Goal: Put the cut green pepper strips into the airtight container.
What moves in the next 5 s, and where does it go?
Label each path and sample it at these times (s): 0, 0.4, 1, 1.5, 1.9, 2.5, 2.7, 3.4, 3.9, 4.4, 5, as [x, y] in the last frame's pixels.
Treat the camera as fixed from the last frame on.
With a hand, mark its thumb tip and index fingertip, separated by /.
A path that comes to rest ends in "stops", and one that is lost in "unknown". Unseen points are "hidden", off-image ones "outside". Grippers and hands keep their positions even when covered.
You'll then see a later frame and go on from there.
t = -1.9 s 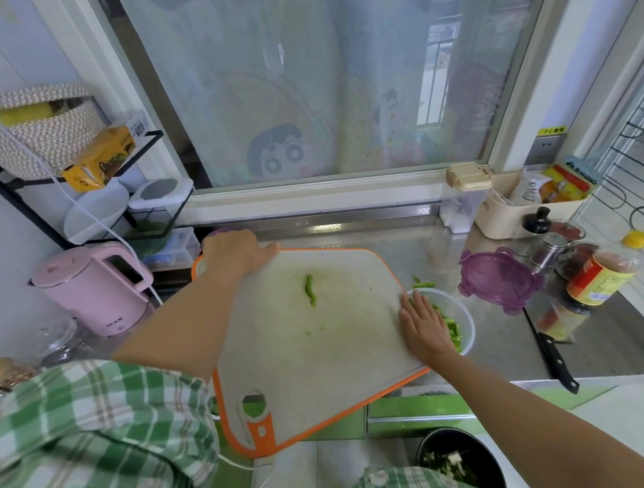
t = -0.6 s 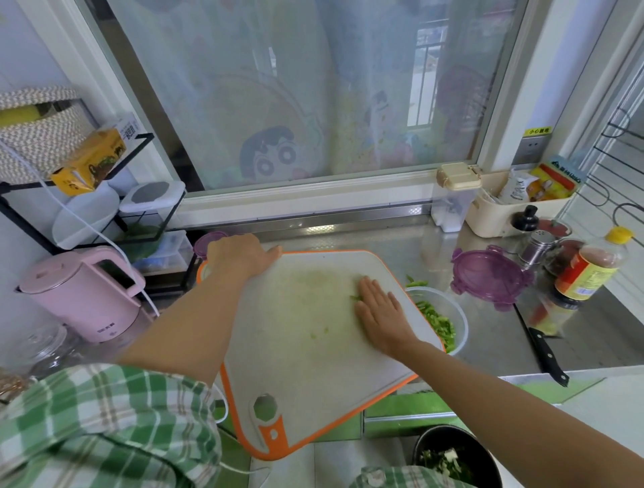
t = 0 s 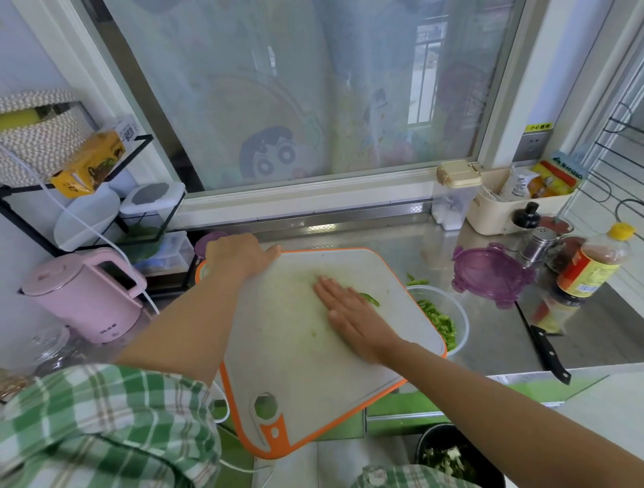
right hand: [331, 310]/[318, 282] [380, 301]/[382, 275] [387, 309]/[386, 287] [392, 305]/[392, 305] [376, 303]/[367, 296] [410, 308]/[410, 313] [402, 307]/[405, 314] [304, 331]/[308, 324] [375, 311]/[374, 311] [417, 319]/[405, 310] [386, 317]/[381, 313]

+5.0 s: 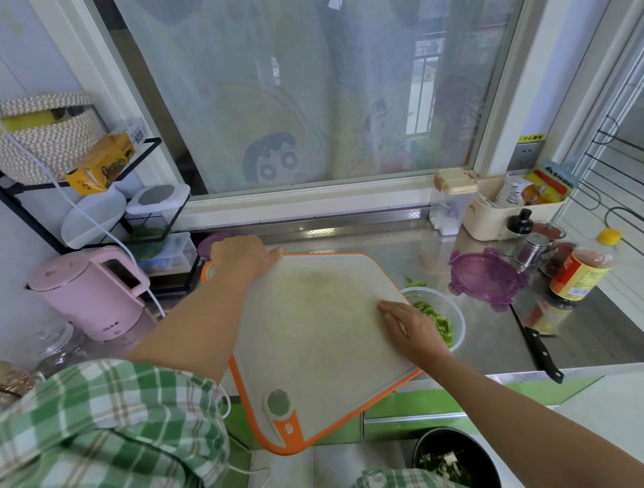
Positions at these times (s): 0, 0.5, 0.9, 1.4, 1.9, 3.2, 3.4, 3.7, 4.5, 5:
white cutting board with orange rim: [316, 338] [310, 330] [307, 328] [305, 328] [304, 335] [288, 338] stops
clear round plastic container: [436, 318] [436, 318] [436, 318] [436, 318] [436, 318] [436, 318] [436, 318] [436, 318] [403, 331] [367, 320]
left hand: [280, 245]/[254, 250] [274, 242]/[249, 245] [271, 240]/[243, 245] [265, 241]/[242, 251] [263, 245]/[237, 253] [220, 347]/[213, 353] [239, 347]/[231, 358] [268, 360]/[255, 368] [381, 321]/[375, 314] [342, 304]/[342, 301]
right hand: [385, 314]/[380, 311] [409, 317]/[409, 300] [418, 312]/[421, 298] [417, 314]/[422, 308] [415, 311]/[420, 300] [334, 343]/[333, 334] [329, 343]/[331, 342] [325, 347]/[335, 346] [443, 320]/[441, 320] [411, 300]/[406, 274]

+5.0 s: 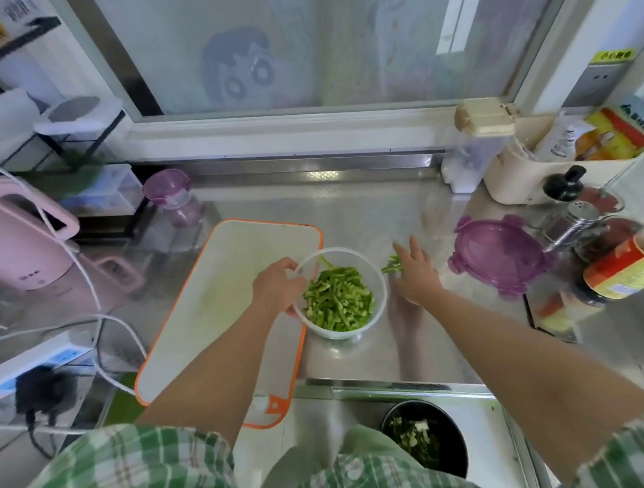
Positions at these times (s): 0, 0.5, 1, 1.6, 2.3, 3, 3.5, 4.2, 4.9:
clear round plastic container: [339, 294] [338, 296] [352, 307] [384, 312] [394, 306] [394, 306] [396, 318] [395, 319] [397, 323]
purple snap-on lid: [500, 254] [500, 254] [500, 254] [500, 254] [491, 269] [474, 233] [396, 286] [397, 312] [400, 316]
left hand: [301, 278]/[304, 273] [299, 280]/[303, 275] [314, 298]/[314, 286] [346, 320]/[344, 299] [354, 288]/[355, 290] [356, 294]/[356, 294] [336, 265]/[353, 295] [357, 300]/[341, 269] [415, 345]/[370, 268]
right hand: [397, 276]/[396, 242] [396, 277]/[396, 269] [378, 268]/[383, 260] [419, 279]/[410, 273] [472, 302]/[478, 291] [488, 254]/[489, 240] [442, 276]/[438, 277] [439, 342]/[437, 348] [424, 297]/[438, 298]

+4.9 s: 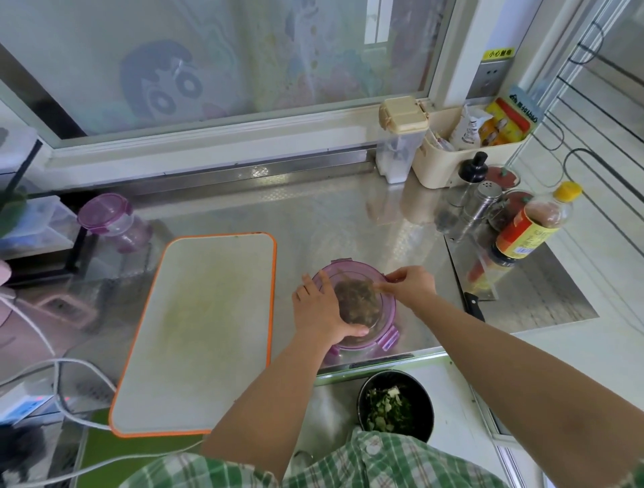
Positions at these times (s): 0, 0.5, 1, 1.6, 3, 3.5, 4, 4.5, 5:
white cutting board with orange rim: [199, 326] [199, 326] [199, 326] [199, 326] [199, 326] [199, 326] [204, 324] [209, 342] [251, 327]
clear round plastic container: [353, 310] [349, 314] [346, 317] [348, 307] [345, 308] [425, 265] [429, 258] stops
purple snap-on lid: [354, 304] [349, 309] [346, 311] [349, 300] [345, 302] [429, 256] [432, 248] stops
left hand: [367, 328]/[321, 267] [340, 338]/[335, 265] [339, 336]/[299, 273] [332, 313]/[291, 269] [330, 300]/[313, 310] [353, 296]/[346, 293] [274, 374]/[243, 333] [263, 419]/[246, 361] [278, 418]/[280, 356]
right hand: [371, 284]/[383, 283] [359, 278]/[376, 259] [355, 273]/[365, 274] [379, 274]/[390, 289] [354, 300]/[382, 302] [444, 269]/[452, 290] [307, 325]/[308, 330] [276, 352]/[257, 329] [330, 382]/[327, 368]

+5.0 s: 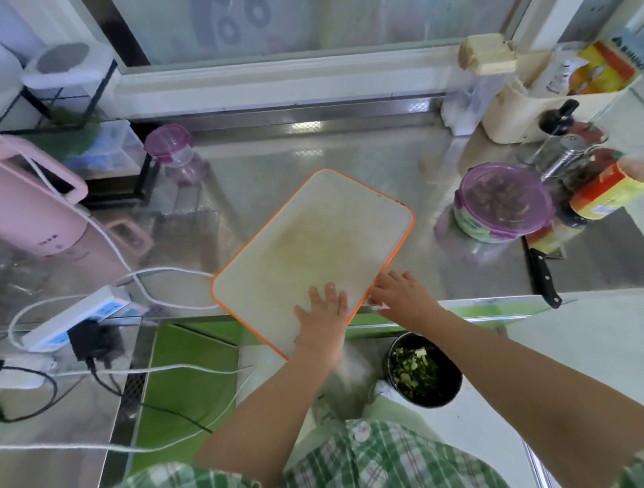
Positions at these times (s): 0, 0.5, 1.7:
white cutting board with orange rim: [313, 260] [317, 260] [339, 245]
left hand: [333, 345]/[339, 289] [339, 342]/[347, 288] [276, 304]/[309, 274]
right hand: [385, 319]/[384, 305] [377, 304]/[372, 283] [333, 299]/[336, 291]

